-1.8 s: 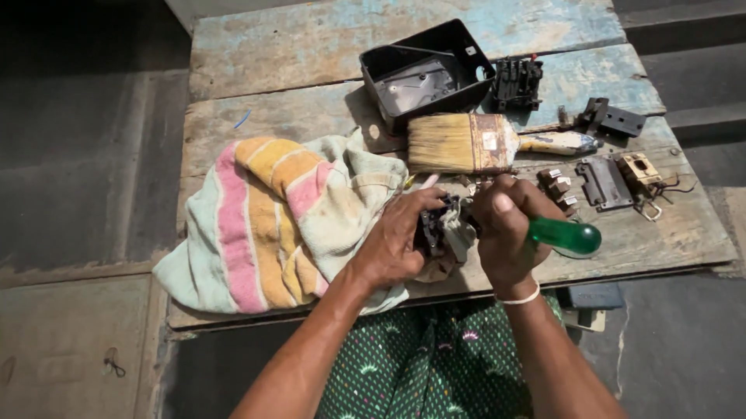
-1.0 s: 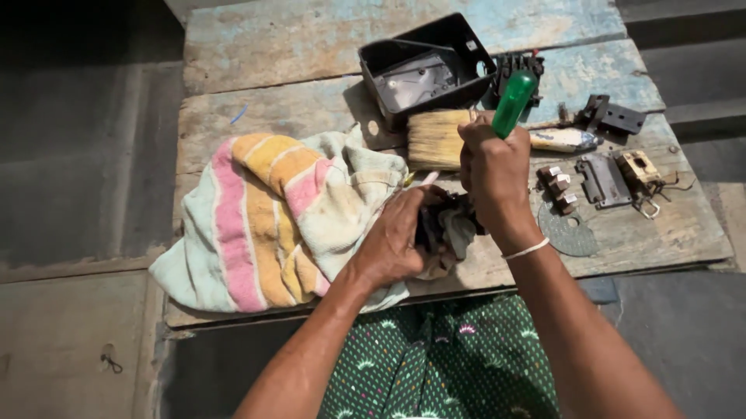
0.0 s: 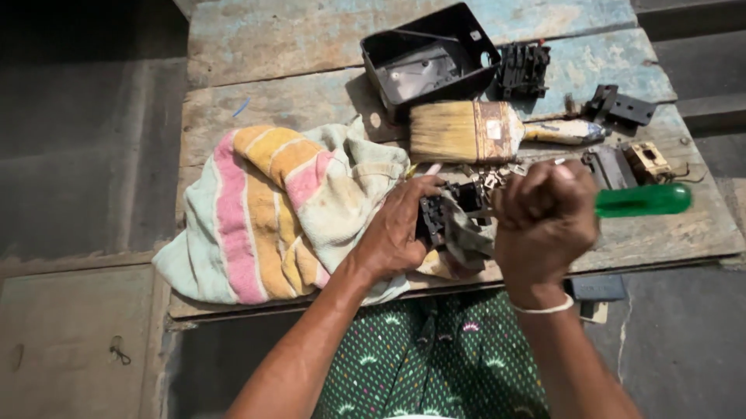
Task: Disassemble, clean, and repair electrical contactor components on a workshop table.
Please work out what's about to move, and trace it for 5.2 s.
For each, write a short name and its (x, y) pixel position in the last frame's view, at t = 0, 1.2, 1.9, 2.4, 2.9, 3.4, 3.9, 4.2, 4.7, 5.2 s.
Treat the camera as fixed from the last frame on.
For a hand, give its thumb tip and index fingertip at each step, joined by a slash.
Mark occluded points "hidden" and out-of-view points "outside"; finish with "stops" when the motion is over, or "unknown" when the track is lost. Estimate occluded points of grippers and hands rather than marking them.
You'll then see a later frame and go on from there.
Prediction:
green-handled screwdriver: (577, 205) (509, 147) (574, 163) (545, 178) (551, 182) (588, 186) (567, 197) (515, 180) (582, 197) (601, 207)
black plastic contactor housing: (449, 213) (442, 225) (450, 214) (446, 218) (448, 217) (453, 211) (447, 212) (435, 220) (448, 213) (415, 183)
left hand: (420, 240)/(432, 176) (435, 240)/(439, 191) (414, 239)/(433, 175) (411, 240)/(435, 180) (415, 239)/(434, 181) (414, 242)/(435, 177) (419, 239)/(438, 186) (434, 246)/(436, 178) (416, 242)/(435, 183) (416, 214)/(394, 164)
right hand: (565, 174)/(557, 208) (481, 128)/(488, 157) (535, 144)/(540, 172) (516, 155)/(532, 181) (523, 160)/(531, 184) (552, 162)/(545, 185) (544, 165)/(542, 197) (489, 158)/(502, 187) (555, 167)/(547, 205) (627, 162)/(615, 203)

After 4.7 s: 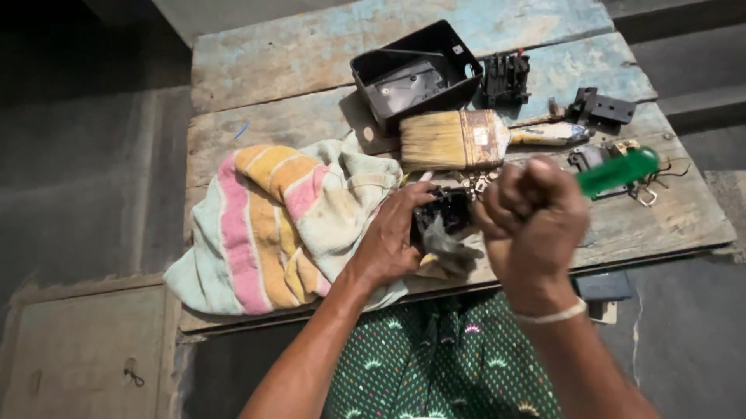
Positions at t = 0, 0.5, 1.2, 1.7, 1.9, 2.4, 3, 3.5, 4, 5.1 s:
green-handled screwdriver: (562, 191) (586, 201) (512, 178) (514, 208) (422, 241) (469, 195) (520, 199) (494, 207) (480, 215) (560, 137)
black plastic contactor housing: (442, 215) (404, 187) (426, 249) (369, 209) (317, 174) (364, 171) (455, 213) (439, 222) (438, 226) hidden
pastel striped towel: (289, 227) (289, 227) (289, 227) (289, 227) (307, 230) (281, 224) stops
left hand: (413, 246)/(427, 187) (407, 217)/(382, 170) (421, 277)/(413, 227) (382, 233)/(358, 177) (338, 200)/(310, 158) (380, 190)/(349, 157) (459, 249)/(445, 199) (435, 255)/(416, 195) (430, 256)/(419, 204) (443, 248)/(445, 201)
right hand: (534, 164)/(529, 201) (605, 156)/(598, 196) (518, 137)/(502, 159) (488, 185)/(483, 206) (400, 222)/(392, 222) (443, 170)/(447, 191) (494, 204)/(505, 186) (494, 220)/(489, 190) (491, 194)/(473, 186) (571, 150)/(540, 127)

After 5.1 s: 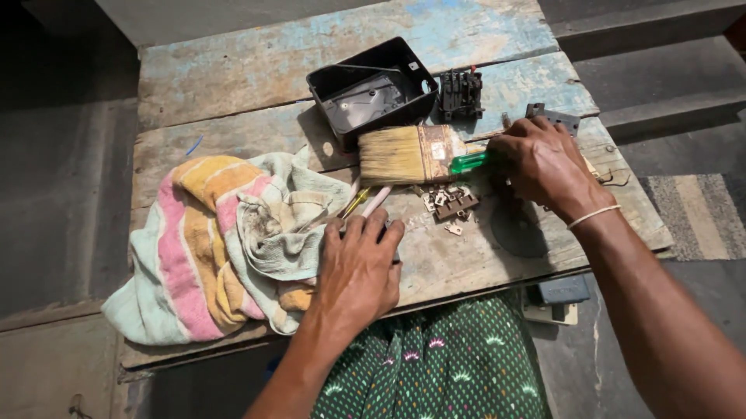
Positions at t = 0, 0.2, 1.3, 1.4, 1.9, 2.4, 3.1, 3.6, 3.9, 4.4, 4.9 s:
wide worn paintbrush: (435, 152) (435, 152) (434, 151) (433, 150) (449, 132) (449, 134) (450, 138) (450, 138) (450, 138) (451, 132) (453, 127)
left hand: (396, 267)/(397, 220) (390, 271)/(396, 231) (413, 227)/(422, 188) (415, 226)/(421, 190) (421, 225)/(418, 199) (416, 235)/(411, 227) (422, 243)/(414, 230) (427, 246)/(416, 236) (424, 243)/(415, 232) (416, 237)/(412, 233) (425, 234)/(415, 233)
right hand: (518, 166)/(489, 144) (510, 166)/(495, 141) (440, 177)/(445, 129) (435, 179)/(443, 121) (451, 172)/(457, 115) (458, 156)/(461, 129) (435, 195)/(433, 180) (465, 182)/(466, 171) (460, 184)/(465, 167) (496, 144)/(487, 119) (484, 150)/(490, 135)

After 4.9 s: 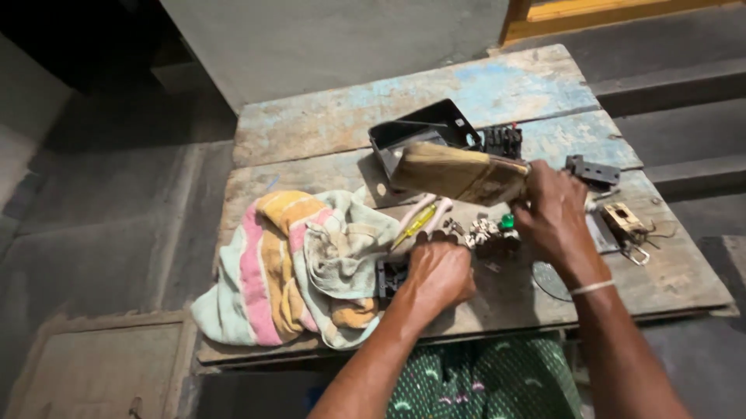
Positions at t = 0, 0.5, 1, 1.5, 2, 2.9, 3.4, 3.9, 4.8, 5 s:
pastel striped towel: (298, 268) (298, 268) (298, 268) (298, 268) (298, 268) (291, 266) (292, 226) (391, 206) (420, 216) (421, 202)
wide worn paintbrush: (492, 179) (460, 174) (451, 193) (464, 196) (473, 195) (451, 198) stops
left hand: (464, 275)/(455, 274) (462, 286)/(453, 277) (461, 279)/(452, 267) (463, 276)/(454, 266) (457, 275)/(452, 266) (348, 228)/(328, 190) (291, 188)/(288, 155) (358, 270)/(338, 193) (393, 237)/(366, 172) (389, 198)/(386, 175)
right hand: (521, 201)/(527, 187) (488, 206)/(499, 207) (486, 215)/(494, 211) (506, 222)/(502, 201) (497, 216)/(499, 176) (359, 226)/(373, 222) (368, 170)/(370, 141) (436, 141)/(422, 131) (453, 180)/(429, 167) (477, 173)/(430, 158)

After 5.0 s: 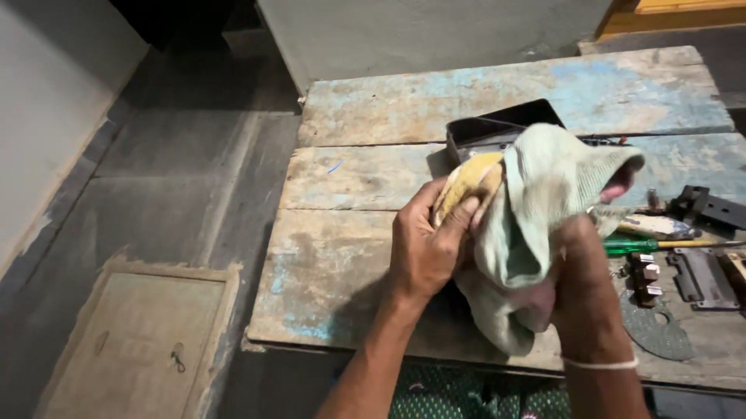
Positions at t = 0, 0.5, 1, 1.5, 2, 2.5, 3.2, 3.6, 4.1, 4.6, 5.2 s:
green-handled screwdriver: (656, 246) (656, 246) (656, 246) (656, 246) (656, 246) (656, 246) (656, 246) (656, 246) (656, 246) (665, 256) (672, 239)
pastel striped towel: (527, 221) (585, 232) (534, 198) (546, 181) (502, 225) (591, 226) (485, 225) (498, 219) (474, 221) (478, 231) (484, 230)
left hand: (481, 208)/(475, 180) (517, 263)/(514, 178) (498, 171)/(490, 160) (452, 146)/(435, 119) (373, 108)/(370, 107) (470, 219)/(502, 155) (449, 198)/(462, 169) (497, 231)/(507, 163) (454, 221)/(437, 145) (471, 229)/(476, 160) (472, 233)/(470, 171)
right hand: (609, 197)/(537, 167) (580, 307)/(563, 246) (635, 228)/(596, 190) outside/(710, 116) (634, 190)/(610, 167) (650, 201)/(637, 185) (538, 248)/(513, 211) (515, 234)/(548, 176) (565, 235)/(566, 204) (614, 272)/(609, 218) (633, 262)/(635, 222)

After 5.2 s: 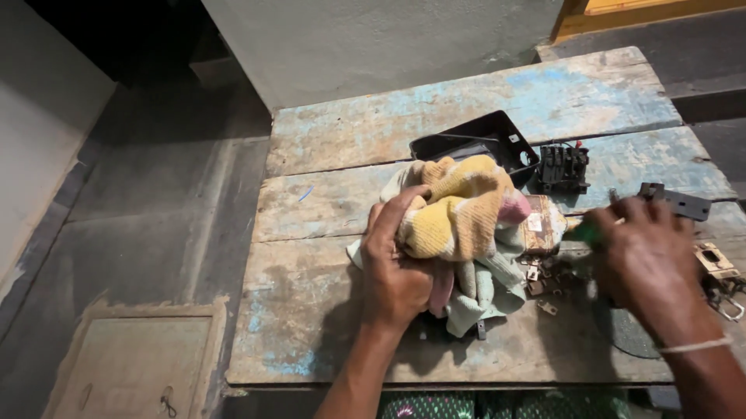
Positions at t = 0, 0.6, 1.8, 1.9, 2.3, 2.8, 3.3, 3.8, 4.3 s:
green-handled screwdriver: (629, 228) (597, 199) (692, 241) (704, 247) (557, 180) (474, 216) (461, 237) (447, 240) (430, 229)
pastel striped towel: (455, 239) (377, 200) (370, 231) (371, 231) (344, 238) stops
wide worn paintbrush: (532, 223) (532, 223) (532, 223) (532, 223) (532, 223) (532, 223) (532, 223) (529, 217) (543, 203)
left hand: (436, 248)/(425, 192) (346, 220)/(312, 172) (433, 257)/(417, 215) (435, 256)/(419, 213) (436, 249)/(426, 212) (502, 261)/(499, 229) (445, 237)/(458, 210) (475, 286)/(451, 230) (427, 255)/(425, 225)
right hand: (598, 253)/(595, 215) (626, 223)/(614, 205) (604, 224)/(622, 211) (608, 233)/(623, 214) (510, 199)/(501, 209) (477, 252)/(486, 223) (547, 230)/(543, 223) (537, 232)/(515, 197) (540, 225)/(531, 193)

